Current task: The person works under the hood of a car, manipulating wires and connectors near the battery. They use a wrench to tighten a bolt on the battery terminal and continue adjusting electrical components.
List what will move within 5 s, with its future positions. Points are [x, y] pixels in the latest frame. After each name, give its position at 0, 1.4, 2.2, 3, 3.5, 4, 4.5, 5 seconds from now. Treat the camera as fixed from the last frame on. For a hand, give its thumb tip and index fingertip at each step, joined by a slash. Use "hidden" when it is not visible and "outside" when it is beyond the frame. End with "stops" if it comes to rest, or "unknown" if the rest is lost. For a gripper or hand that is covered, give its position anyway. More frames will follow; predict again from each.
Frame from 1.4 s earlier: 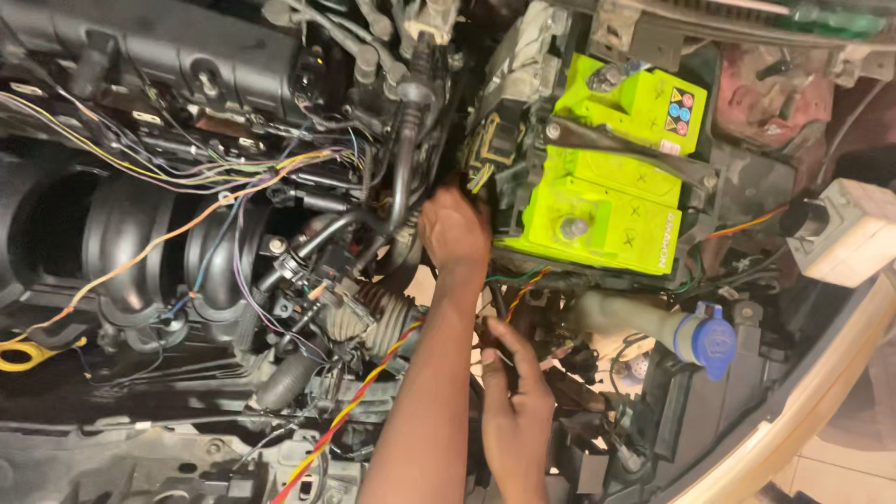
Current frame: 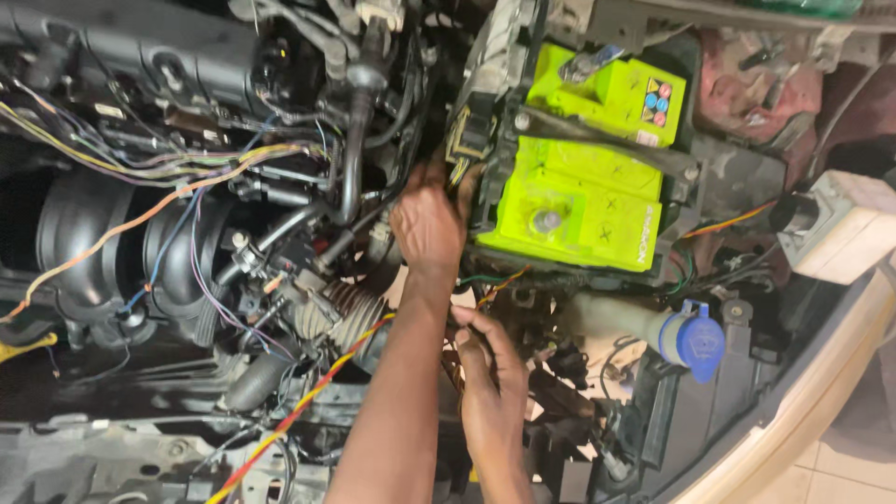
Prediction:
wiring harness with black connector: [466, 147] [470, 141] [462, 154] [446, 180] [436, 201] [434, 213] [429, 193] [430, 199]
left hand: [474, 174]/[439, 150] [480, 163]/[451, 124] [450, 203]/[449, 194] [446, 205]/[417, 176] [450, 230]/[442, 217] [450, 459]/[428, 421] [414, 427]/[402, 424] [423, 427]/[403, 410]
right hand: [463, 338]/[456, 315] [479, 328]/[471, 312] [461, 323]/[457, 307] [457, 187]/[439, 155] [449, 181]/[446, 163] [458, 183]/[458, 167] [451, 168]/[447, 139] [438, 168]/[439, 139]

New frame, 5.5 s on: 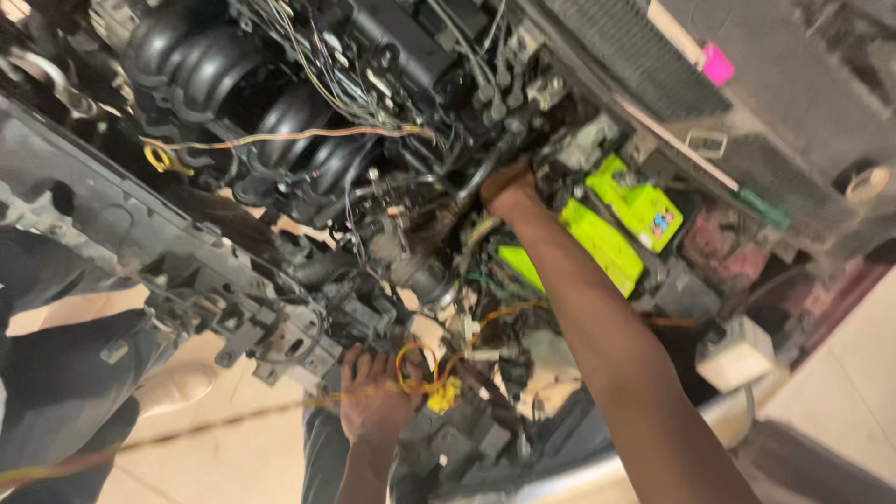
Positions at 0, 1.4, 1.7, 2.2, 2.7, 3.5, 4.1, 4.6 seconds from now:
metal battery terminal clamp with cable: [472, 339] [473, 345] [472, 344] [468, 339] [482, 330] [501, 320] [467, 209] [474, 202]
wiring harness with black connector: [489, 224] [526, 193] stops
left hand: [409, 368]/[396, 363] [408, 363]/[393, 352] [412, 367]/[392, 357] [426, 392]/[415, 367] [466, 329]/[467, 318] [504, 321]/[487, 304] [472, 230]/[452, 221] [473, 222]/[454, 209]
right hand: [490, 194]/[492, 183] [494, 356]/[501, 329] [490, 357]/[495, 336] [488, 361]/[490, 332] [498, 350]/[500, 315] [512, 337]/[509, 316] [502, 293]/[488, 274] [540, 264]/[534, 248]

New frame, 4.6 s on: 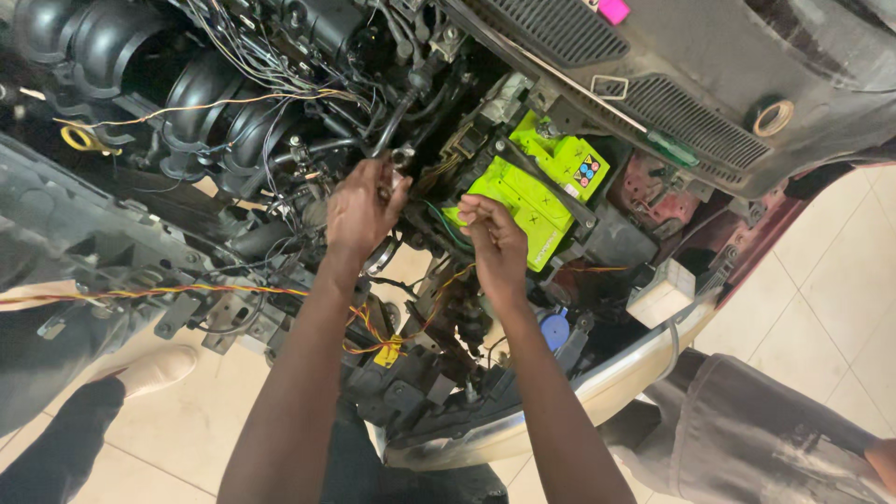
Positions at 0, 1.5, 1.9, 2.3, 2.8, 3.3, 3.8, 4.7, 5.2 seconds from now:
metal battery terminal clamp with cable: [399, 162] [492, 215] [481, 215] [474, 207] stops
left hand: [405, 183]/[387, 171] [463, 223]/[488, 205] [467, 229]/[488, 190] [456, 217]/[464, 177] [454, 225]/[460, 185] [457, 169]/[451, 168] [454, 160]/[459, 155] [445, 164]/[454, 133] [443, 165]/[443, 142]
right hand: [472, 221]/[467, 205] [493, 230]/[509, 208] [491, 228]/[507, 213] [489, 225]/[507, 214] stops

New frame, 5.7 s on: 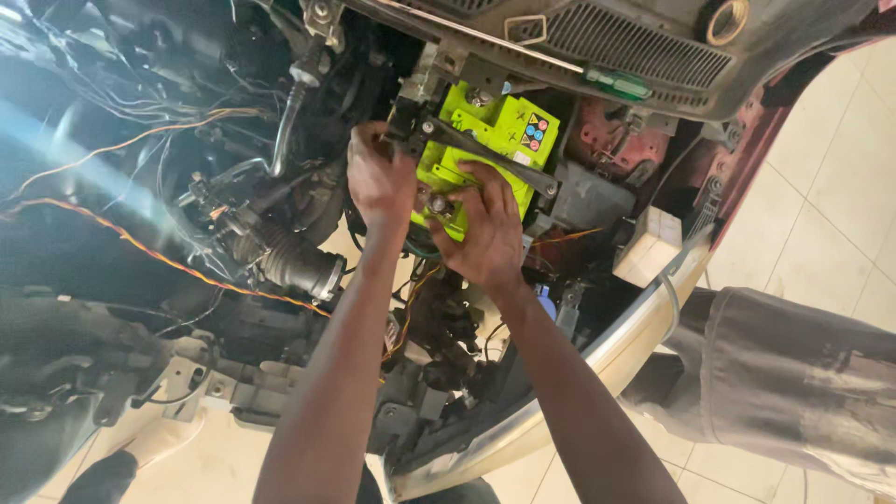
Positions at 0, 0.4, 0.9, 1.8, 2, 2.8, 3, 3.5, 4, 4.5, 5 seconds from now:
left hand: [389, 139]/[384, 130] [396, 130]/[387, 130] [394, 136]/[388, 130] [407, 147]/[401, 138] [395, 166]/[392, 156] [396, 162]/[386, 143] [403, 153]/[398, 130] [406, 150]/[403, 129] [405, 150]/[402, 131] [406, 153]/[402, 132] [424, 165]/[403, 139]

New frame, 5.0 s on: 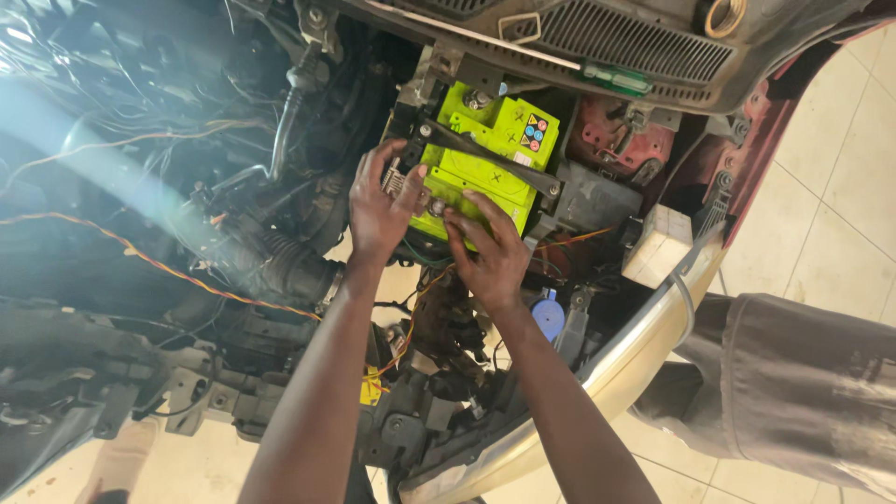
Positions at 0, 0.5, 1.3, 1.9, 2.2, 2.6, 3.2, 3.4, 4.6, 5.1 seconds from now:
left hand: [424, 170]/[402, 144] [420, 173]/[405, 151] [416, 184]/[407, 156] [424, 201]/[398, 153] [422, 194]/[402, 149] [419, 202]/[393, 167] [418, 192]/[392, 157] stops
right hand: [450, 225]/[453, 214] [453, 229]/[454, 216] [451, 230]/[454, 221] [441, 232]/[453, 205] [438, 229]/[446, 198] [440, 227]/[445, 198] [433, 225]/[445, 201] stops

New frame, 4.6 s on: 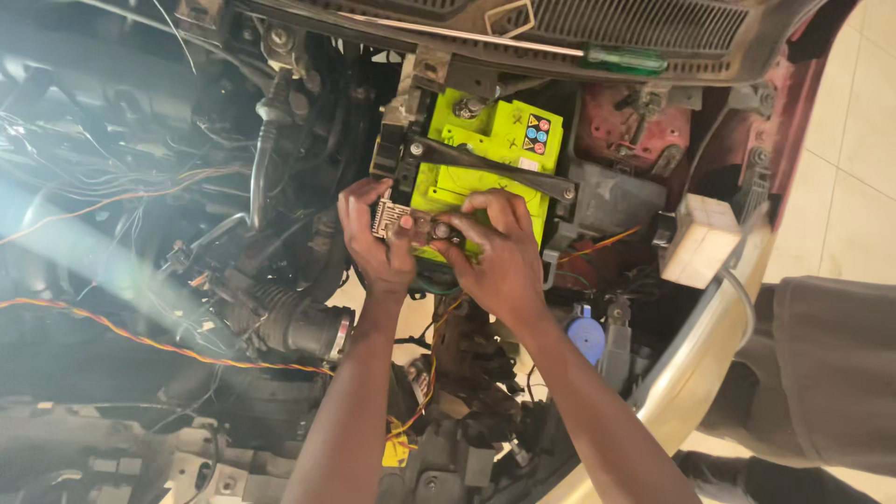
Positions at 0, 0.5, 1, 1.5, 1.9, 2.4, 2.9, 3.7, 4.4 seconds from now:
long green-handled screwdriver: [532, 45] [532, 45] [532, 45] [532, 45] [532, 45] [532, 45] outside [537, 25] [445, 422]
left hand: [410, 216]/[385, 184] [411, 213]/[386, 181] [404, 210]/[385, 179] [400, 214]/[380, 180] [411, 218]/[379, 176] [426, 74]/[431, 4] [422, 70]/[441, 37] [434, 74]/[430, 40] [358, 349]/[372, 334]
right hand: [443, 251]/[449, 221] [439, 247]/[447, 218] [438, 246]/[445, 217] [435, 242]/[443, 213] [438, 243]/[446, 211] [437, 243]/[449, 210] [438, 244]/[447, 211] [439, 242]/[447, 211] [465, 371]/[477, 339]

